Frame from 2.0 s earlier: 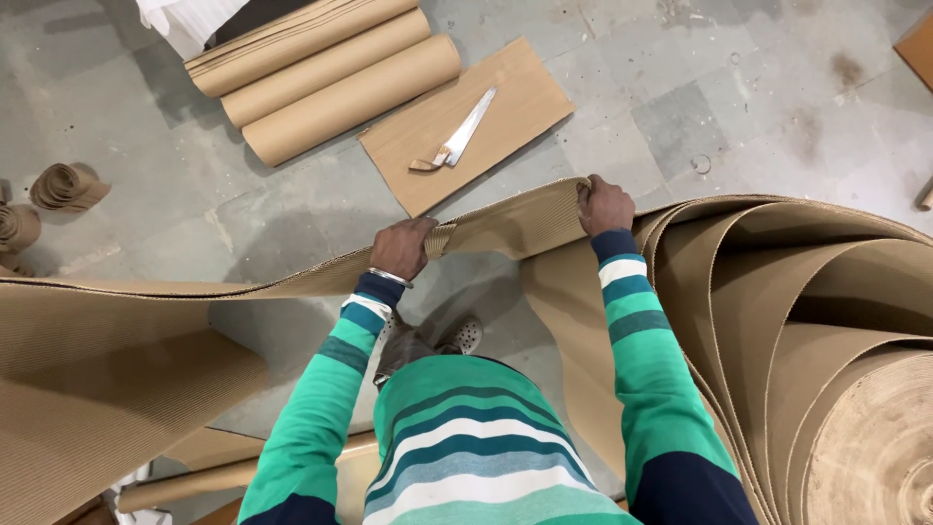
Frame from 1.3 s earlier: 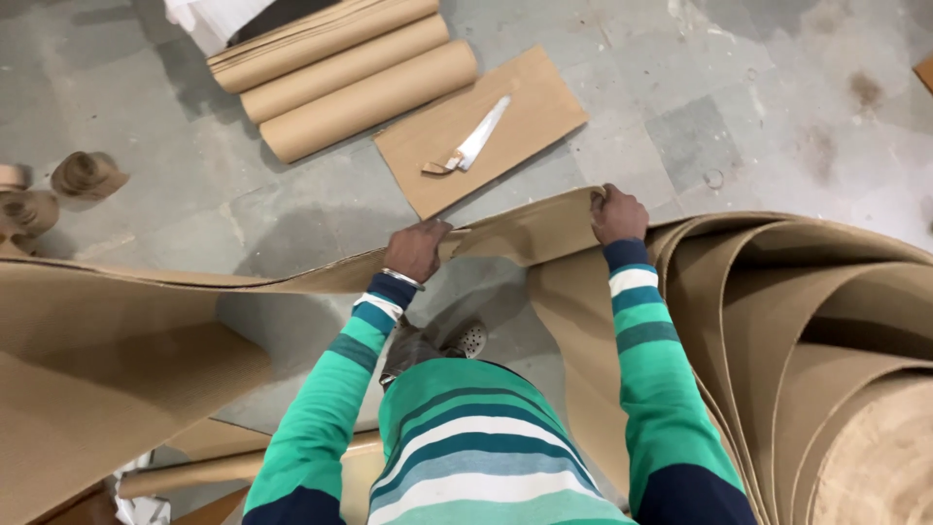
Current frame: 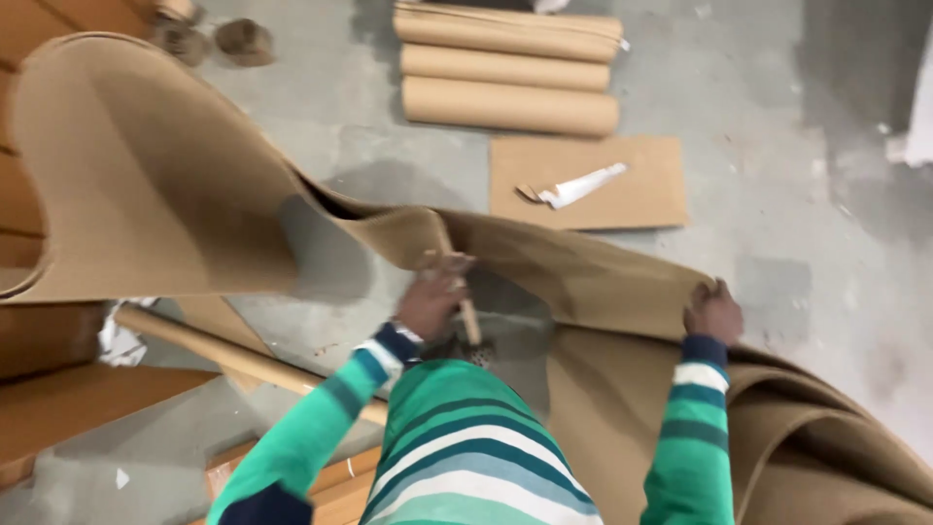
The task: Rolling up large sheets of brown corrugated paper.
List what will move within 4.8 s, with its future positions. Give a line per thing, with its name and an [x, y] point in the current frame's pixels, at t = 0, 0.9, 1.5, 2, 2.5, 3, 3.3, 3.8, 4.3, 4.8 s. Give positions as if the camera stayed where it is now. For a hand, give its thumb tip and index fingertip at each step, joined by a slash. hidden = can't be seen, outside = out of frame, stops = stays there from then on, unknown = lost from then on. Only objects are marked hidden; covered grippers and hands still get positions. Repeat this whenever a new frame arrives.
long corrugated paper sheet from big roll: [583, 277] [522, 262] [561, 286] [642, 327] [639, 336] [619, 354] [607, 336] [529, 327] [496, 301] [474, 266]
cut corrugated paper sheet: [175, 204] [191, 260] [326, 268] [326, 268] [326, 268] [326, 268] [326, 268] [326, 268] [326, 268] [215, 325]
left hand: [455, 315]/[464, 297] [150, 392]/[135, 420] [647, 328]/[675, 289] [670, 312]/[668, 311] [668, 320]/[669, 319] [560, 395]/[592, 360] [478, 342]/[492, 318] [635, 426]/[630, 399] [467, 340]/[478, 307] [171, 333]/[79, 306]
right hand: [696, 284]/[716, 281] [683, 285]/[695, 288] [684, 318]/[691, 315] [690, 330]/[692, 330] [679, 327]/[678, 334] [700, 369]/[700, 378] [752, 373]/[749, 385] [684, 204]/[689, 215] [524, 241]/[523, 236] [535, 219]/[546, 216]

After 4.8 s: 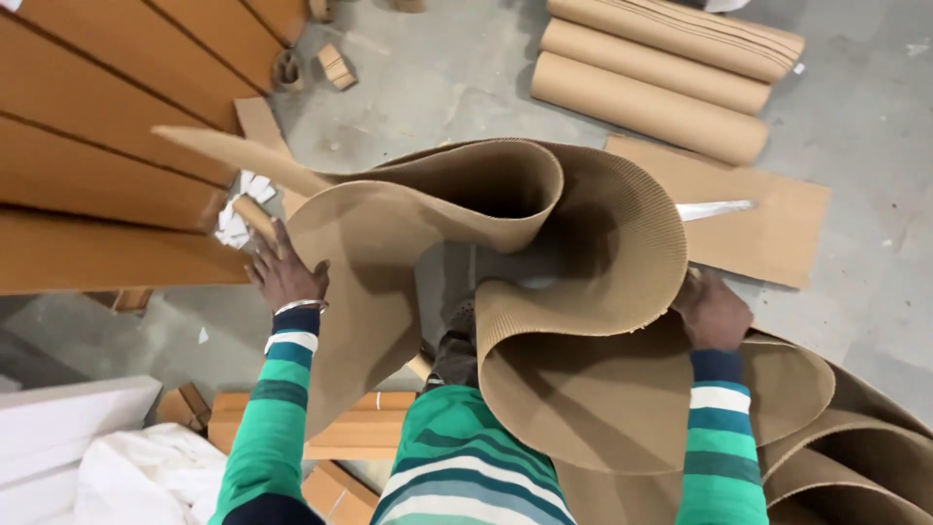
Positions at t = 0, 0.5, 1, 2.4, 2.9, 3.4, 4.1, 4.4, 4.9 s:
long corrugated paper sheet from big roll: [598, 299] [593, 291] [600, 309] [618, 247] [591, 229] [563, 211] [599, 230] [630, 286] [602, 313]
cut corrugated paper sheet: [364, 270] [292, 332] [352, 228] [226, 123] [185, 159] [123, 155] [103, 158] [252, 151] [335, 208]
left hand: [326, 260]/[274, 215] [164, 336]/[139, 326] [405, 323]/[382, 278] [322, 190]/[362, 153] [217, 106]/[193, 104] outside [116, 171]/[36, 142] [237, 152]/[183, 128] [511, 367]/[548, 317]
right hand: [683, 279]/[697, 279] [692, 268]/[706, 264] [717, 272]/[728, 271] [721, 291]/[741, 291] unknown

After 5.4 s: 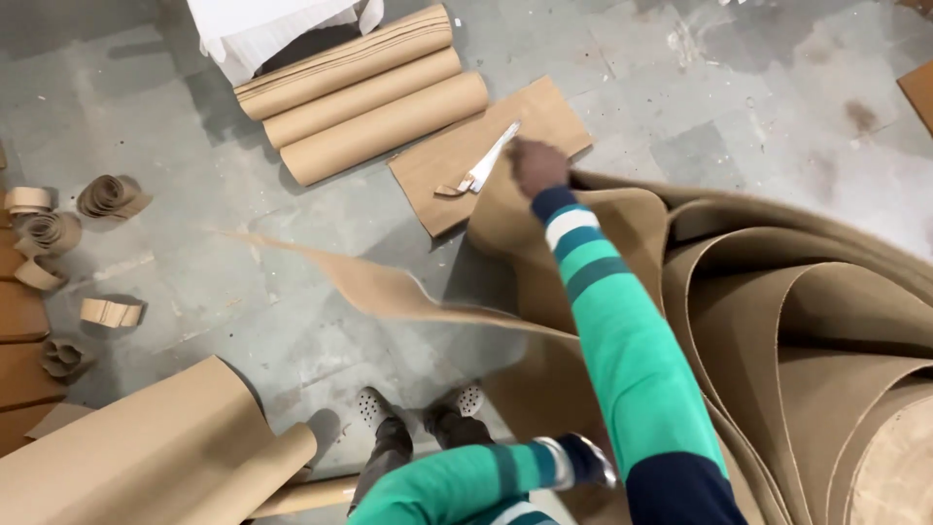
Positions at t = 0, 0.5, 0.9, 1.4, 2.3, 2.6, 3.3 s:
long corrugated paper sheet from big roll: [532, 292] [523, 321] [499, 316] [498, 340] [474, 320] [380, 290] [418, 322]
left hand: [610, 485]/[611, 476] [413, 338]/[423, 320] [379, 266]/[389, 244] [344, 274]/[352, 254] [268, 278]/[274, 268] [254, 274]/[261, 266] [244, 291]/[246, 283]
right hand: [515, 159]/[512, 152] [398, 279]/[391, 268] [372, 268]/[370, 251] [341, 272]/[324, 254] [364, 300]/[368, 285] [481, 293]/[481, 288] [222, 282]/[214, 270]

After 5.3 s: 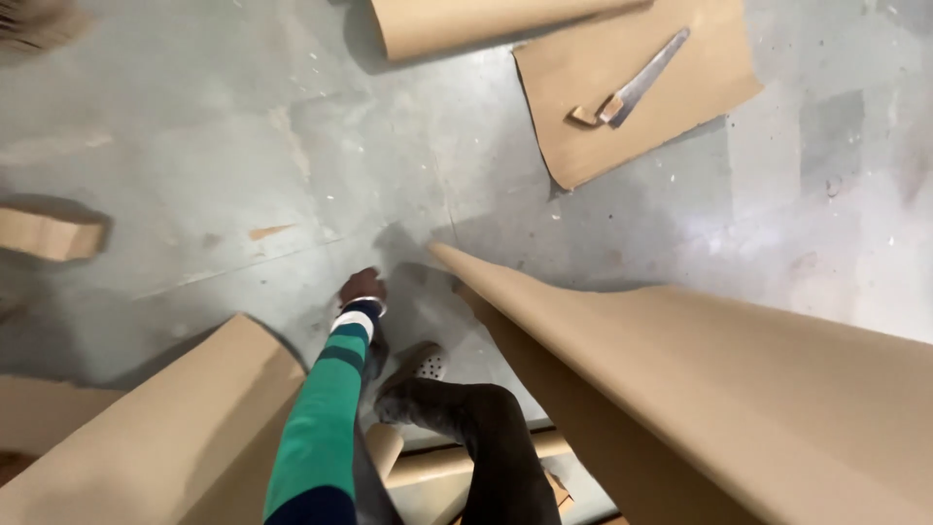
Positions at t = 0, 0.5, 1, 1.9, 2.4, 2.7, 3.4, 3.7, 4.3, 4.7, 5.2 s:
long corrugated paper sheet from big roll: hidden outside outside [702, 453] [574, 359] [568, 365] [516, 382] [508, 368] [544, 394] [468, 331] [525, 372]
left hand: [383, 281]/[379, 275] [627, 503]/[650, 467] [574, 420]/[586, 397] [402, 361]/[426, 323] [182, 331]/[183, 315] [153, 342]/[180, 312] [286, 386]/[269, 361] [260, 363]/[230, 347] [436, 442]/[473, 353] [273, 366]/[258, 347] [269, 338]/[265, 322]

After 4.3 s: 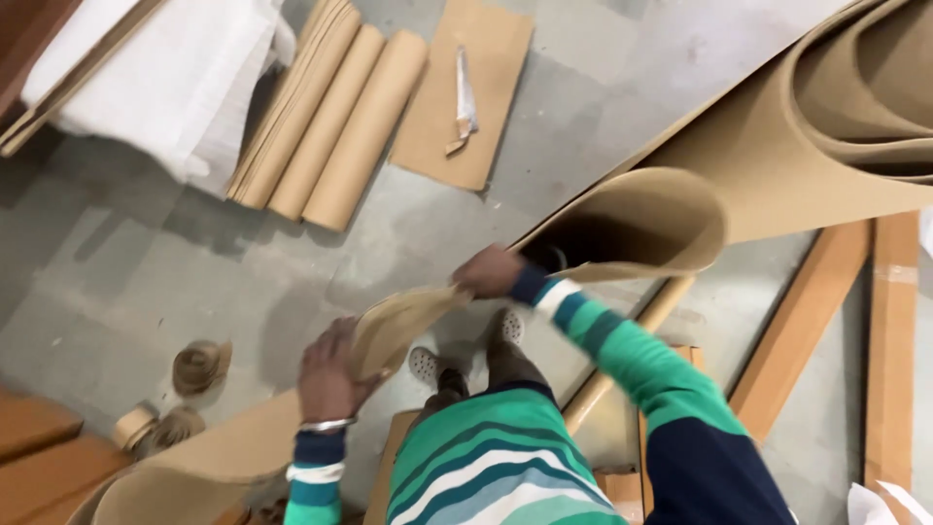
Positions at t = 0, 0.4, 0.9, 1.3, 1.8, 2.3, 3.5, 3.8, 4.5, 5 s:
long corrugated paper sheet from big roll: [423, 309] [406, 321] [424, 309] [465, 270] [394, 298] [450, 267] [555, 197] [562, 186] [576, 173] [589, 171]
left hand: [378, 374]/[343, 322] [316, 416]/[307, 415] [296, 402]/[294, 399] [388, 361]/[341, 310] [388, 297]/[387, 289] [389, 300]/[388, 298] [545, 179]/[542, 181] [546, 174]/[543, 176] [556, 161]/[555, 161] [575, 152]/[567, 159]
right hand: [462, 291]/[454, 284] [314, 405]/[317, 403] [520, 242]/[510, 239] [528, 233]/[521, 229] [415, 299]/[412, 296] [524, 227]/[522, 220] [555, 179]/[560, 175] [575, 168]/[579, 161] [593, 142]/[593, 138] [593, 143]/[592, 140]

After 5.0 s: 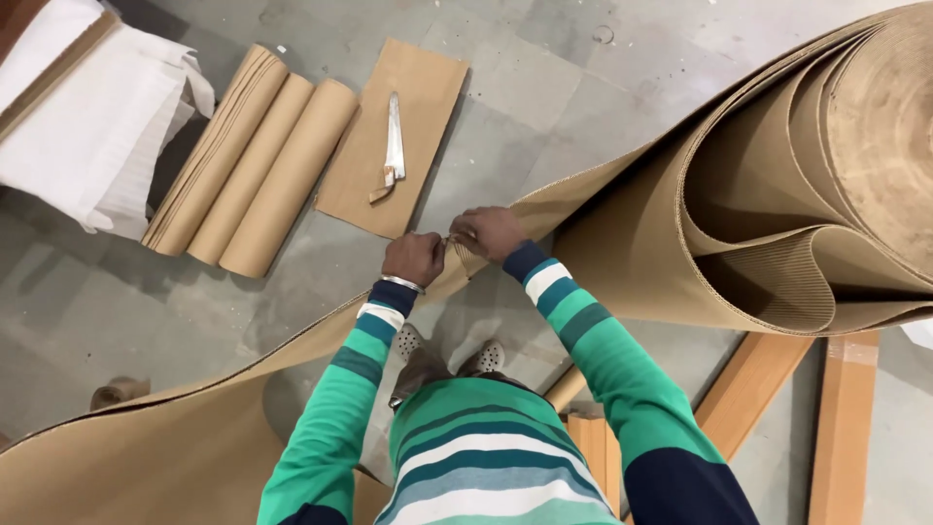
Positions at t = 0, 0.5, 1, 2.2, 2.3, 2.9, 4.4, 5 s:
long corrugated paper sheet from big roll: [455, 265] [457, 266] [461, 269] [520, 245] [516, 240] [531, 362] [387, 431] [323, 472]
left hand: [442, 244]/[435, 249] [446, 239]/[433, 247] [444, 224]/[438, 234] [380, 371]/[378, 364] [425, 358]/[425, 354] [500, 348]/[490, 334] [184, 493]/[184, 482] [170, 503]/[171, 490]
right hand: [454, 239]/[455, 233] [456, 235]/[457, 229] [459, 230]/[457, 220] [599, 150]/[603, 144] [557, 126]/[556, 119] [417, 251]/[401, 244] [200, 492]/[179, 481] [317, 396]/[315, 385]

